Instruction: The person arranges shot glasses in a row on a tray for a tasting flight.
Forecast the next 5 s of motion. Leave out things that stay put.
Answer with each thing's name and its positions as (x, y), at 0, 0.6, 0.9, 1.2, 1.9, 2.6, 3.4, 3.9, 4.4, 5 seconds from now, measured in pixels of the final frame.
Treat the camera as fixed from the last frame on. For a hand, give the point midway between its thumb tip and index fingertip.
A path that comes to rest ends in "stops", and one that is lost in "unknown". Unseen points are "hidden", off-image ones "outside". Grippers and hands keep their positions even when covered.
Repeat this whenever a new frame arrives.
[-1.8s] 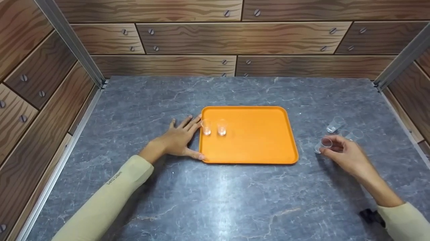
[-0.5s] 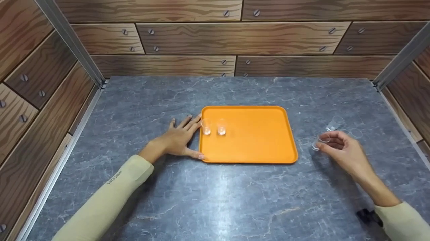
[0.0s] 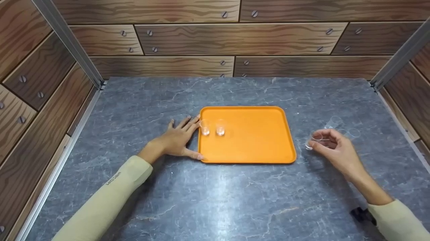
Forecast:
clear shot glass: (313, 141) (302, 138) (295, 135) (288, 133) (265, 131) (245, 131) (239, 129) stops
right hand: (314, 142) (302, 138) (295, 136) (288, 134) (267, 131) (248, 132) (242, 132) stops

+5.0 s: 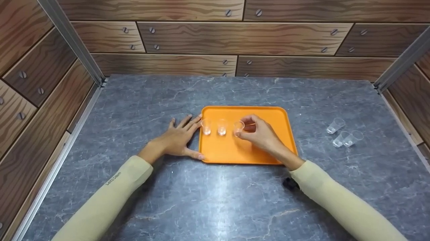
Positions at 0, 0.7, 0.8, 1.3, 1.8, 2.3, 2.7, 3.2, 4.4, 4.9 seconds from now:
right hand: (244, 131) (251, 133) (252, 134) (259, 134) (273, 134) (290, 134) (303, 135) (324, 134) (346, 137) (346, 138)

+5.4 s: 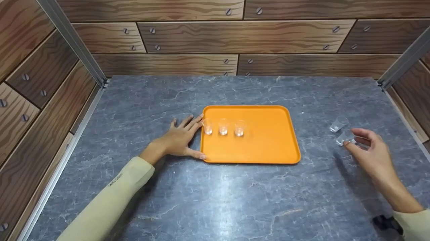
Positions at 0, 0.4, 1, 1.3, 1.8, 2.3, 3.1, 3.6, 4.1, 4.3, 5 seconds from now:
clear shot glass: (343, 138) (342, 136) (341, 136) (338, 138) (336, 140) (335, 141) (330, 135) (319, 133) (305, 130) (299, 128) (280, 127)
right hand: (350, 138) (349, 136) (345, 137) (342, 137) (337, 141) (337, 140) (332, 134) (321, 132) (307, 129) (302, 129) (282, 127)

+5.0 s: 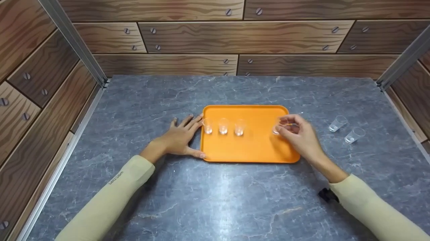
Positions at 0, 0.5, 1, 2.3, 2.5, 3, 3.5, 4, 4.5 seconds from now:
clear shot glass: (279, 127) (265, 128) (258, 129) stops
right hand: (281, 127) (267, 128) (261, 130) (262, 130) (264, 131) (270, 131) (278, 132) (290, 132) (309, 132)

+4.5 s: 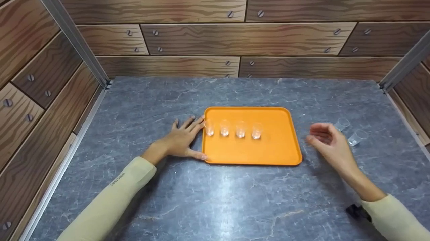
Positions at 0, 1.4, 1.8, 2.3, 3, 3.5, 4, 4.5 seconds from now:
clear shot glass: (357, 138) (357, 138) (357, 138) (356, 139) (355, 141) (355, 141) (354, 142) (350, 141)
right hand: (311, 135) (360, 133) (357, 136) (356, 139) (352, 141) (353, 140) (352, 140) (347, 140)

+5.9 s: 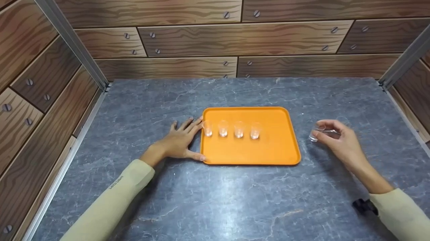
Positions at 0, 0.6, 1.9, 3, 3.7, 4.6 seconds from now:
clear shot glass: (317, 133) (302, 131) (274, 131) stops
right hand: (317, 132) (302, 130) (277, 133) (275, 134) (280, 134) (295, 132)

